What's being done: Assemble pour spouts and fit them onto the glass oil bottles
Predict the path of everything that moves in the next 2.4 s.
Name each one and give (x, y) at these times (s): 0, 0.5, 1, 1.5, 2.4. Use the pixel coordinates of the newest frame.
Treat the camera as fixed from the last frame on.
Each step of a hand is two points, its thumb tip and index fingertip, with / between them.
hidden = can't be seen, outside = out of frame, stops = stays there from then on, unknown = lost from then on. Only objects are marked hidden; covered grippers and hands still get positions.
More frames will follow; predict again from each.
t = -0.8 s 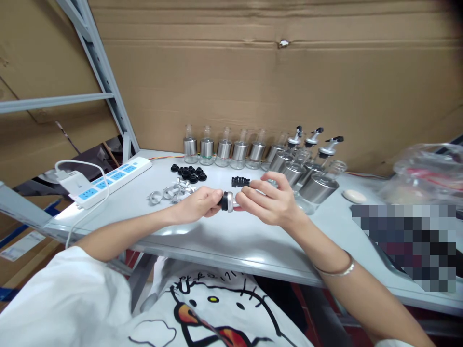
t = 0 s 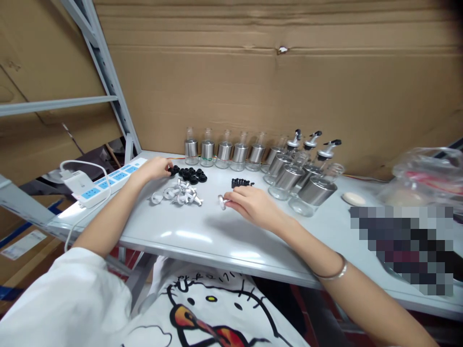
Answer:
silver pour spout: (222, 201) (215, 215) (203, 216) (198, 215) hidden
left hand: (169, 173)/(171, 171) (174, 175)/(176, 166) (174, 174)/(182, 160) (175, 195)/(177, 176) (181, 218)/(185, 182)
right hand: (226, 202)/(226, 201) (222, 214)/(218, 214) (220, 226)/(210, 221) (213, 234)/(202, 219) (180, 226)/(188, 182)

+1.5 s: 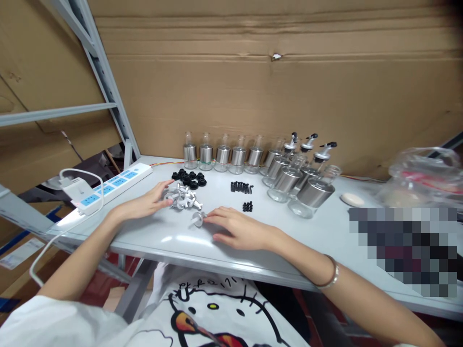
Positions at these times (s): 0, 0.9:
left hand: (175, 199)/(176, 180) (182, 223)/(185, 186)
right hand: (213, 238)/(202, 224) (181, 231)/(188, 186)

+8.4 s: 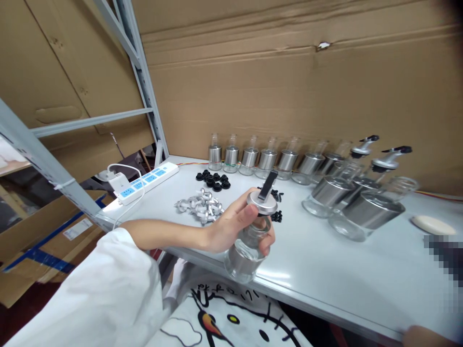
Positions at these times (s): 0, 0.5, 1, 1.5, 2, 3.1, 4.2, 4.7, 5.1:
glass bottle with steel sleeve: (247, 251) (256, 251) (288, 221) (300, 166) (310, 172) (315, 177) stops
silver pour spout: (263, 200) (263, 197) (289, 152) (307, 109) (319, 125) (252, 207) (251, 231) (257, 242) (255, 226)
black ribbed stopper: (261, 212) (262, 208) (288, 165) (303, 118) (315, 134) hidden (245, 232) (248, 243) (247, 230)
black spout flip lid: (269, 183) (268, 181) (294, 132) (311, 95) (324, 116) (267, 211) hidden (283, 185) (293, 199)
small black spout tip: hidden hidden hidden hidden hidden hidden hidden (273, 232) (268, 216)
left hand: (256, 203)/(264, 211) (257, 200)/(266, 211) (296, 151)/(295, 165) (315, 111)/(313, 112) (328, 127)/(319, 130) (258, 204)/(240, 214) (262, 247)/(253, 240) (264, 262)/(258, 246) (266, 241)/(258, 234)

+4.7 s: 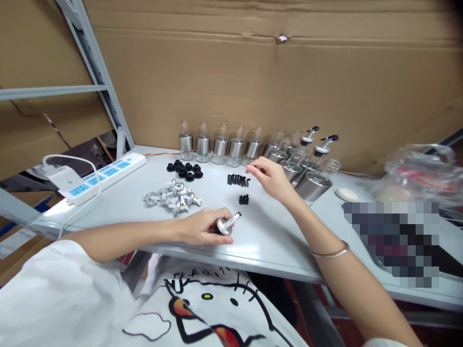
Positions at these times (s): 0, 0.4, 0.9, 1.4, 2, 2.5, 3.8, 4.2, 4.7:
silver pour spout: (226, 226) (224, 211) (224, 213) (224, 213) (224, 213) (224, 210) (227, 206) (223, 202) (218, 196)
black ribbed stopper: (218, 227) (217, 216) (217, 218) (217, 218) (218, 218) (218, 213) (220, 210) (218, 207) (212, 202)
black spout flip lid: (248, 172) (257, 184) (255, 182) (250, 184) (247, 183) (249, 181) hidden hidden hidden
small black spout tip: (239, 214) (235, 200) (236, 203) (236, 203) (237, 203) (237, 200) (236, 196) (232, 193) (228, 189)
left hand: (232, 242)/(227, 229) (234, 223)/(227, 218) (234, 226)/(226, 220) (233, 227)/(227, 221) (234, 226)/(227, 220) (231, 219)/(228, 216) (235, 217)/(230, 209) (230, 210)/(226, 207) (222, 202)/(221, 206)
right hand: (246, 168)/(245, 176) (248, 181)/(248, 184) (254, 187)/(253, 190) (255, 185)/(245, 182) (253, 180)/(246, 181) (232, 196)/(235, 209) (229, 187)/(246, 201) (230, 186)/(242, 201) (233, 179)/(240, 196)

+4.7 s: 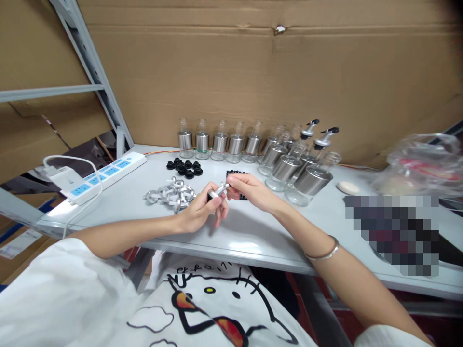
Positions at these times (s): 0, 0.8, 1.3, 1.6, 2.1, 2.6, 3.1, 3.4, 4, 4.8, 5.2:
silver pour spout: (218, 192) (217, 193) (218, 195) (220, 195) (220, 195) (225, 210) (230, 201) (231, 202) (219, 210) (222, 203) (221, 191)
black ribbed stopper: (211, 198) (211, 198) (212, 200) (214, 199) (214, 200) (219, 202) (224, 203) (224, 202) (212, 208) (215, 202) (214, 189)
small black spout tip: (227, 184) (249, 183) (246, 189) (244, 192) (244, 195) hidden hidden hidden hidden hidden hidden
left hand: (221, 198)/(220, 201) (221, 198)/(220, 198) (223, 200)/(222, 200) (224, 200)/(223, 200) (226, 200)/(224, 202) (225, 205)/(228, 214) (230, 212)/(220, 201) (224, 207)/(223, 197) (212, 215)/(215, 204) (217, 210)/(210, 203) (215, 192)/(204, 192)
right hand: (231, 174)/(239, 191) (252, 185)/(249, 187) (254, 190)/(244, 192) (255, 194)/(242, 196) (255, 194)/(243, 196) (221, 195)/(233, 206) (229, 185)/(240, 206) (232, 189)/(238, 207) (222, 208)/(228, 221) (221, 198)/(235, 214) (222, 190)/(227, 207)

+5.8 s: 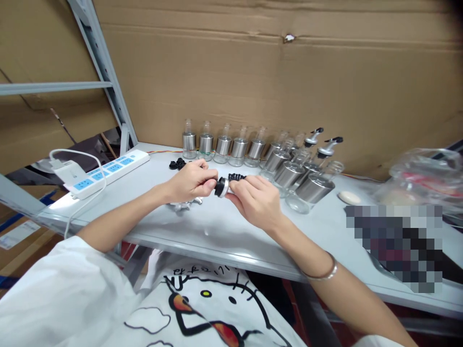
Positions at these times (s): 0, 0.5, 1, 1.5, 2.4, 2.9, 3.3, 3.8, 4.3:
pile of silver spouts: (184, 204) (184, 204) (184, 204) (184, 204) (184, 204) (176, 193) (177, 194) (176, 195) (174, 191)
silver pour spout: (226, 187) (227, 188) (229, 183) (217, 194) (212, 197) (200, 193) hidden hidden hidden
black ribbed stopper: (219, 186) (220, 187) (220, 181) (180, 153) hidden hidden hidden hidden hidden
left hand: (217, 181)/(204, 188) (220, 178)/(206, 192) (216, 185)/(217, 179) (179, 154)/(184, 149) (184, 151)/(189, 147) (179, 156)/(185, 159) (181, 157)/(185, 156) (183, 158)/(183, 154) (182, 154)/(182, 148)
right hand: (225, 193)/(228, 192) (230, 193)/(227, 188) (234, 186)/(236, 186) (223, 195)/(219, 194) (219, 202)/(217, 205) (203, 212)/(201, 199) (196, 224)/(198, 189) (200, 221)/(196, 188) (348, 129)/(382, 112)

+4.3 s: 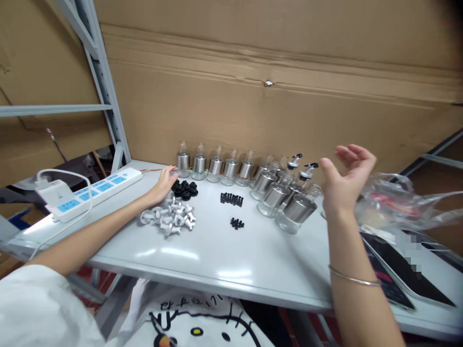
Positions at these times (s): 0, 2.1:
pair of oil bottles with spouts: (291, 186) (360, 143)
left hand: (176, 174)/(176, 168) (295, 189)/(277, 153)
right hand: (320, 160)/(343, 148) (430, 117)/(435, 96)

